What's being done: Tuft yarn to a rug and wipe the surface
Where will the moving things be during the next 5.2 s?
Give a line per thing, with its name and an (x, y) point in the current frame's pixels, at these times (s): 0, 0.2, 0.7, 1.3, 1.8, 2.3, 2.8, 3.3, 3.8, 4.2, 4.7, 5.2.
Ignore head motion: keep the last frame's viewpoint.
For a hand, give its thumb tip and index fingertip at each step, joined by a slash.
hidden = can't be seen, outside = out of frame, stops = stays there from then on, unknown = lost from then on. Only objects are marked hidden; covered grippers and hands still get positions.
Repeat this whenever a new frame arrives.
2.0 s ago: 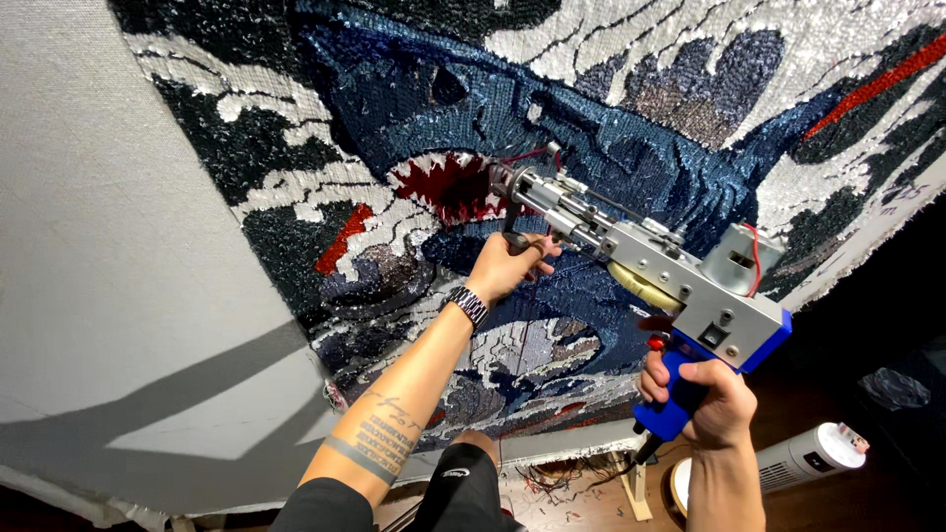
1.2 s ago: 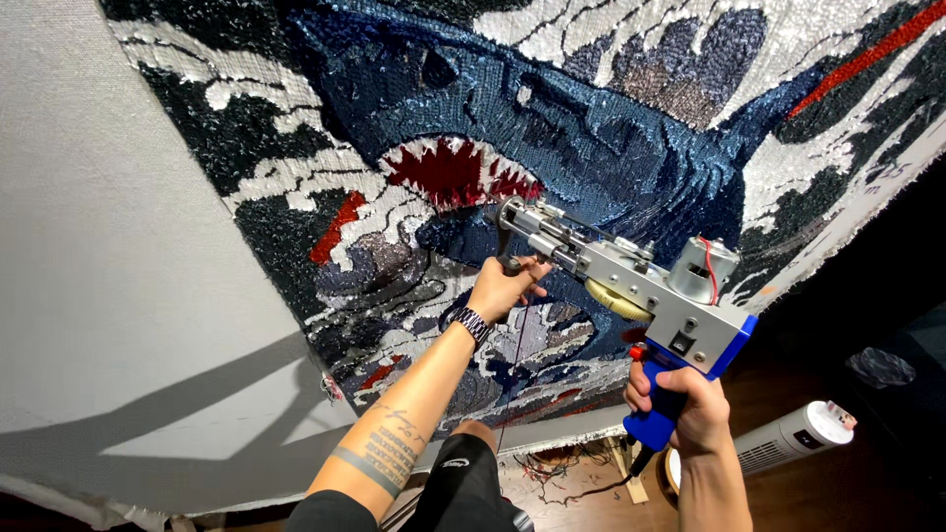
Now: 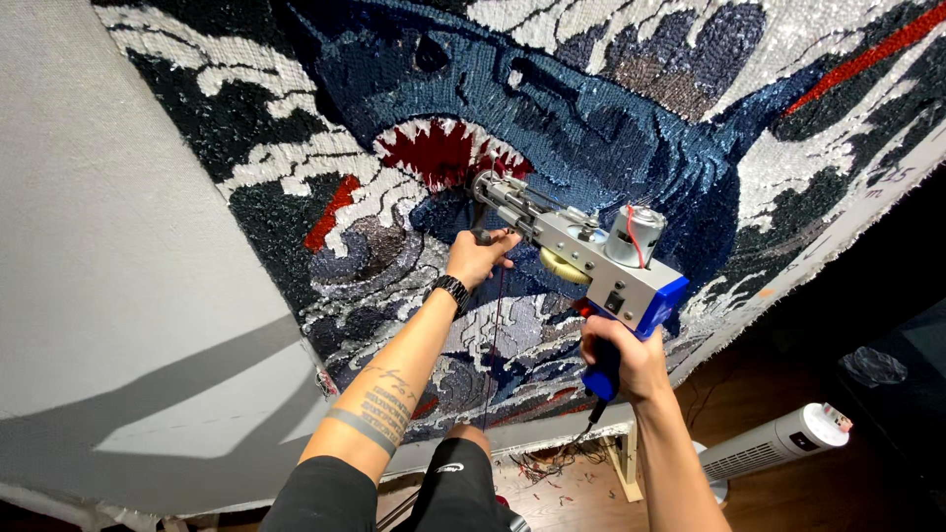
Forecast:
silver and blue tufting gun: (591, 260) (595, 259) (596, 255) (603, 244) (608, 234) (618, 227) (658, 264) (662, 281) (638, 286) (621, 271) (594, 256) (605, 245)
left hand: (519, 239)/(507, 235) (521, 239)/(508, 233) (521, 243)/(509, 233) (525, 231)/(511, 219) (526, 219)/(510, 208) (532, 210)/(519, 198) (548, 226)/(551, 232) (551, 248)/(552, 249) (540, 265)/(542, 265) (537, 252)/(531, 250) (523, 237)/(514, 230) (526, 226)/(518, 216)
right hand: (586, 320)/(582, 351) (597, 320)/(593, 317) (603, 322)/(589, 309) (613, 318)/(600, 307) (615, 304)/(605, 288) (626, 301)/(611, 279) (675, 358)/(666, 320) (676, 378)/(661, 332) (651, 371)/(639, 334) (629, 348)/(621, 326) (596, 329)/(593, 310) (613, 324)/(590, 301)

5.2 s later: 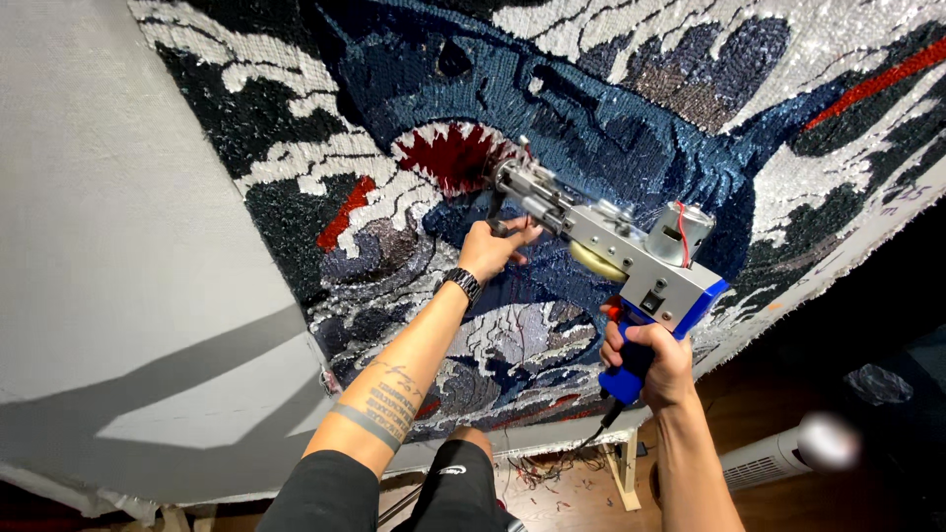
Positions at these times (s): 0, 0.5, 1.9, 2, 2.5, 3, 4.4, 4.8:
silver and blue tufting gun: (621, 254) (628, 244) (684, 285) (672, 290) (649, 299) (645, 290) (633, 247) (640, 258)
left hand: (541, 232)/(533, 221) (542, 221)/(533, 207) (567, 239)/(572, 239) (561, 251)/(567, 252) (551, 267)/(553, 268) (550, 260)/(551, 260) (545, 222)/(539, 214) (538, 228)/(522, 230)
right hand: (627, 334)/(604, 310) (634, 324)/(611, 293) (701, 385)/(685, 328) (687, 386)/(671, 348) (661, 388)/(653, 347) (657, 376)/(640, 337) (640, 332)/(615, 307) (648, 348)/(626, 331)

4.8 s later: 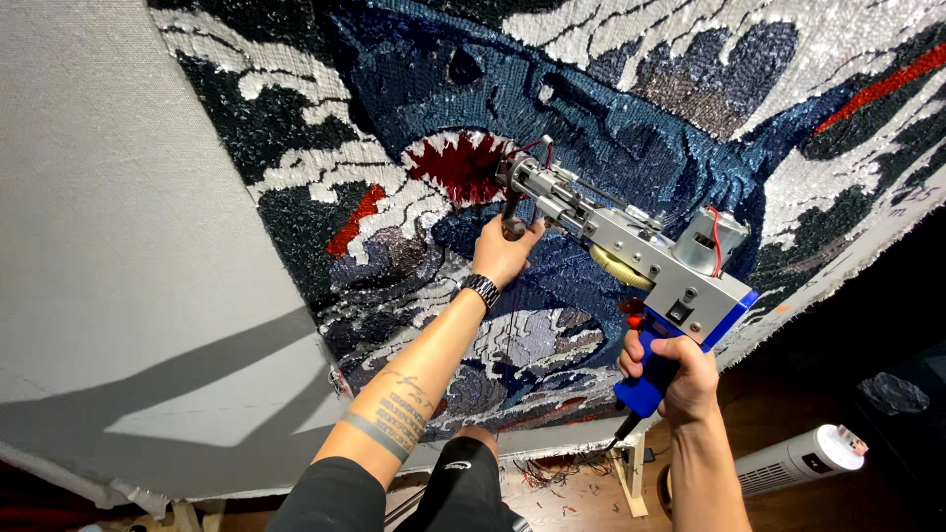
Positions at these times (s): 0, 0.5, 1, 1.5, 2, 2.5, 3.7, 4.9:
silver and blue tufting gun: (646, 257) (618, 244) (631, 246) (693, 295) (669, 300) (652, 296) (640, 256) (689, 295)
left hand: (544, 228)/(528, 230) (536, 212)/(534, 212) (538, 209)/(537, 219) (574, 240)/(560, 268) (569, 266)/(561, 267) (559, 268)/(555, 266) (553, 231)/(542, 224) (574, 249)/(570, 261)
right hand: (655, 346)/(633, 329) (618, 332)/(614, 299) (637, 329)/(625, 299) (708, 396)/(700, 347) (683, 397)/(671, 342) (667, 382)/(656, 330) (645, 338)/(624, 315) (702, 395)/(691, 352)

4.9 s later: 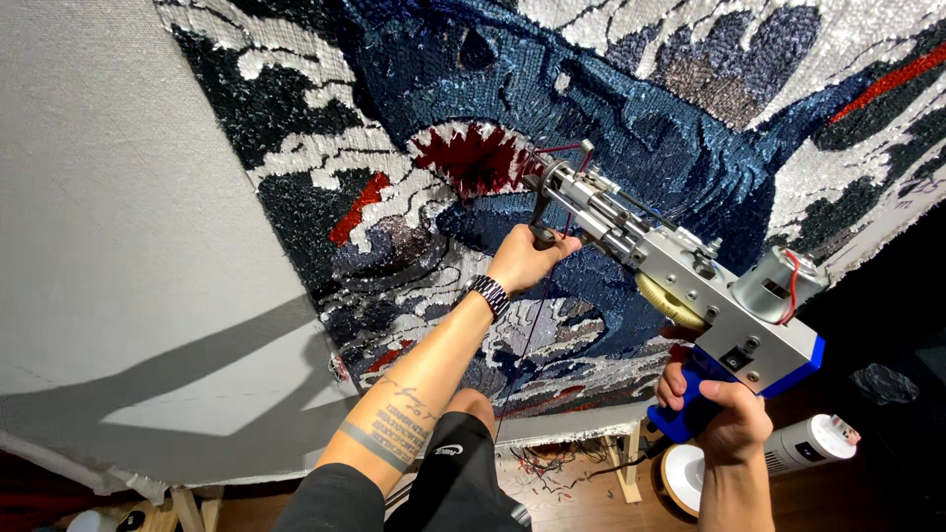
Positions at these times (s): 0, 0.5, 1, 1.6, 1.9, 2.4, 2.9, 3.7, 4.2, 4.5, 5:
silver and blue tufting gun: (695, 290) (674, 294) (664, 289) (628, 262) (637, 258) (642, 245) (657, 251) (674, 290) (663, 281) (644, 257) (642, 249)
left hand: (578, 241)/(573, 253) (568, 262)/(566, 268) (564, 263)/(561, 271) (555, 235)/(546, 229) (559, 232)/(550, 222) (558, 218)/(548, 210) (557, 225)/(548, 225) (568, 262)/(563, 271) (566, 267)/(560, 260) (556, 253)/(544, 235) (560, 236)/(541, 210)
right hand: (707, 390)/(696, 347) (688, 385)/(676, 349) (680, 378)/(667, 340) (634, 338)/(621, 307) (642, 335)/(631, 306) (652, 325)/(637, 291) (679, 340)/(650, 334) (694, 380)/(678, 327) (679, 369)/(661, 329) (660, 336)/(640, 317) (653, 326)/(625, 301)

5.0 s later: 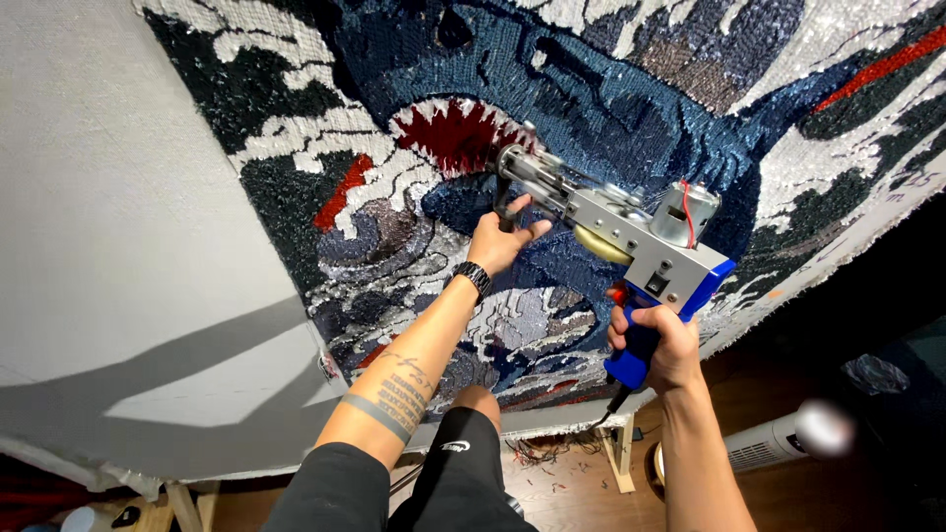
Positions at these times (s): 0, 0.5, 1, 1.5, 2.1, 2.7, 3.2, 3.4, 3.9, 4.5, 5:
silver and blue tufting gun: (628, 236) (633, 218) (660, 252) (672, 270) (649, 270) (612, 242) (623, 235) (626, 228) (636, 227) (685, 263) (657, 275)
left hand: (548, 225)/(530, 199) (551, 207)/(531, 181) (549, 218)/(547, 219) (558, 233)/(555, 244) (554, 254)/(547, 241) (535, 223)/(528, 214) (540, 213)/(532, 202) (541, 204)/(533, 193) (545, 202)/(541, 196) (557, 216)/(565, 220) (551, 246)/(551, 252)
right hand: (634, 312)/(609, 288) (642, 307)/(613, 279) (677, 335)/(646, 312) (684, 365)/(668, 314) (662, 351)/(644, 314) (618, 316)/(598, 292) (628, 316)/(606, 291) (633, 307)/(607, 278) (643, 313)/(621, 288) (697, 360)/(682, 311) (669, 367)/(656, 331)

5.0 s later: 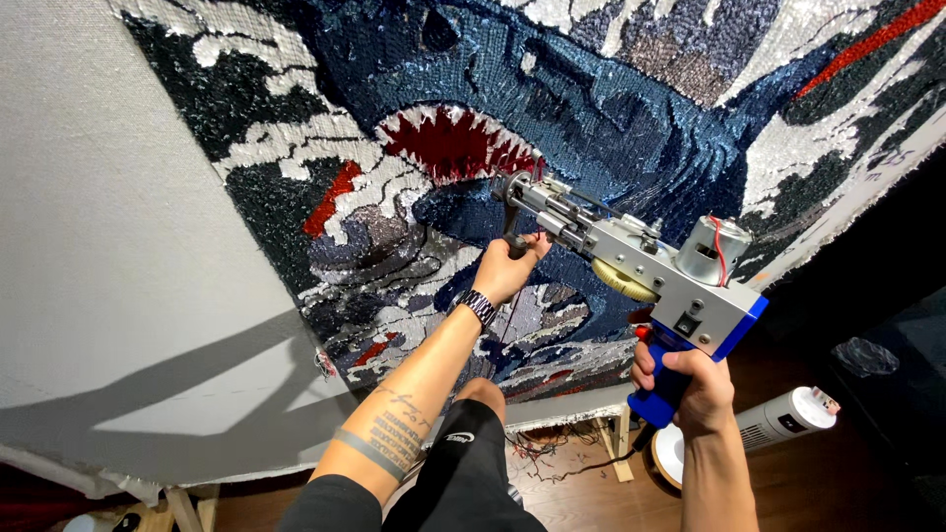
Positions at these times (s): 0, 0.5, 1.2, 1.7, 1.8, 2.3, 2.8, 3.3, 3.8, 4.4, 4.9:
silver and blue tufting gun: (650, 269) (633, 258) (613, 235) (616, 226) (620, 222) (631, 224) (672, 261) (655, 271) (645, 266) (613, 237) (613, 236)
left hand: (543, 244)/(544, 250) (541, 239)/(535, 237) (527, 214)/(523, 210) (523, 205)/(520, 207) (529, 203)/(524, 203) (529, 203)/(511, 205) (553, 217)/(548, 228) (543, 247)/(548, 251) (547, 249)/(541, 259) (526, 222)/(520, 218) (521, 212)/(516, 204)
right hand: (668, 361)/(653, 325) (649, 342)/(637, 311) (625, 309)/(600, 286) (624, 299)/(605, 282) (634, 298)/(611, 285) (642, 303)/(619, 277) (689, 355)/(658, 306) (673, 363)/(634, 322) (661, 352)/(638, 311) (619, 305)/(599, 294) (623, 311)/(598, 291)

